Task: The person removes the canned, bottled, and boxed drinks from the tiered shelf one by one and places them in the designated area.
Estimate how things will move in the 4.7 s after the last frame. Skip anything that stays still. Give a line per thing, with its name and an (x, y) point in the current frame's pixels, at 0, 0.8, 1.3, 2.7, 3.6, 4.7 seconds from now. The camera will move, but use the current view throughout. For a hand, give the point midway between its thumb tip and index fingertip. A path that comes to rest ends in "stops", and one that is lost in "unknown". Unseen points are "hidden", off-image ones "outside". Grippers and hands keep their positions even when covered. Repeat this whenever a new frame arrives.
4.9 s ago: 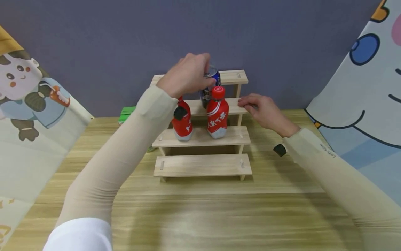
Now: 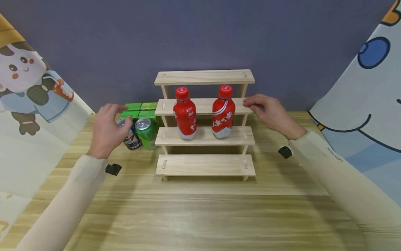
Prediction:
red drink bottle: (185, 115) (185, 115) (183, 117) (137, 148) (147, 143) (147, 144)
left hand: (127, 113) (188, 97) (181, 100) (129, 136) (139, 133) (146, 121)

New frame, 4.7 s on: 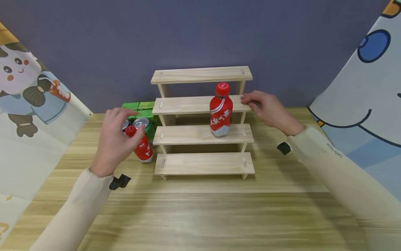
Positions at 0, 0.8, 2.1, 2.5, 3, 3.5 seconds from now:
red drink bottle: (221, 112) (221, 112) (217, 114) (198, 103) (135, 93) (91, 108)
left hand: (140, 121) (214, 92) (218, 95) (191, 78) (111, 60) (68, 82)

